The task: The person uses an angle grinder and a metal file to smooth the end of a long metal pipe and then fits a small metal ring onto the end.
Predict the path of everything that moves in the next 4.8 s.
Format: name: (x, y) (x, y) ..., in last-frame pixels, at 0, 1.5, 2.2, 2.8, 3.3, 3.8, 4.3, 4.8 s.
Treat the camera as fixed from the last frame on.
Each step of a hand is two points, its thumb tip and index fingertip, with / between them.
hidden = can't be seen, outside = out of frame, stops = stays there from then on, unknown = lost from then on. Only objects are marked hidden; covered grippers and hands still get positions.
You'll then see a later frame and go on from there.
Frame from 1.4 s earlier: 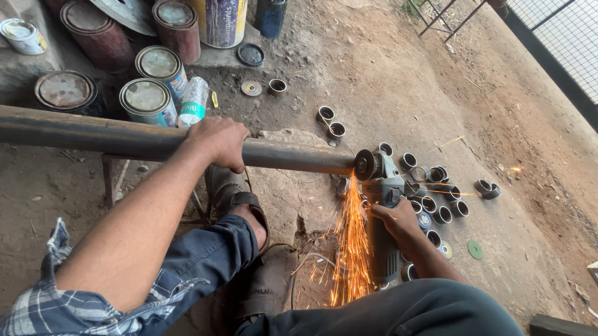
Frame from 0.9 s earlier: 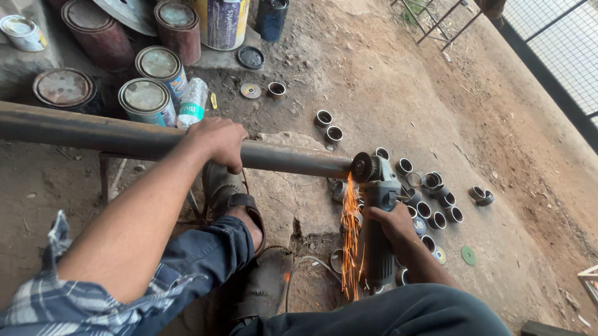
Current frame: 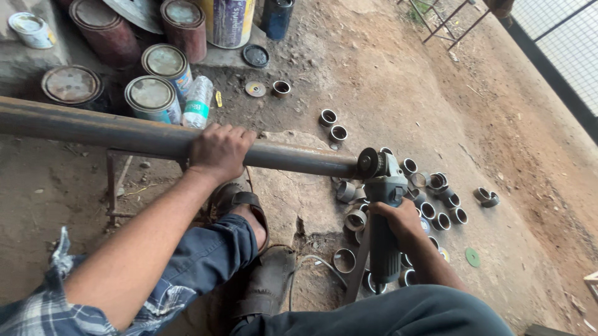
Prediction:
left hand: (235, 147)/(246, 141) (238, 156)/(247, 145) (239, 156)/(246, 146) (238, 154)/(246, 146) (238, 156)/(246, 146) (237, 165)/(243, 146) (238, 154)/(248, 146) (239, 152)/(249, 145)

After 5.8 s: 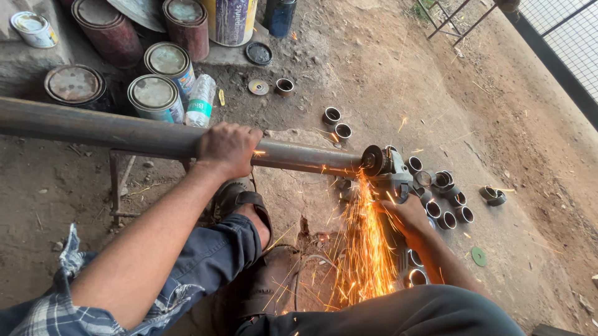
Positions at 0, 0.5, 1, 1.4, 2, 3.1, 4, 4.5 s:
left hand: (241, 152)/(250, 143) (242, 153)/(250, 143) (241, 152)/(249, 144) (241, 153)/(249, 144) (243, 157)/(250, 145) (247, 170)/(251, 144) stops

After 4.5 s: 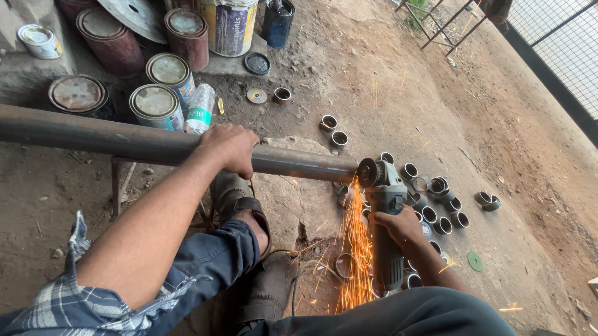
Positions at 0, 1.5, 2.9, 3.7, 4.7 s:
left hand: (245, 180)/(247, 154) (241, 176)/(246, 153) (240, 159)/(249, 150) stops

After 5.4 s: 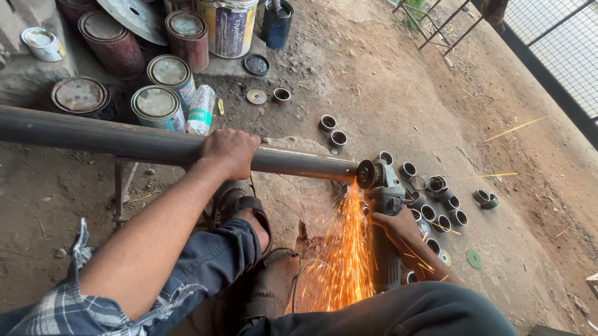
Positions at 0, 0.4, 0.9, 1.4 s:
angle grinder: (386, 220) (378, 236) (385, 229) (422, 231)
right hand: (373, 218)/(378, 215) (367, 235)/(370, 236) (392, 211)/(375, 221) (447, 218)/(414, 220)

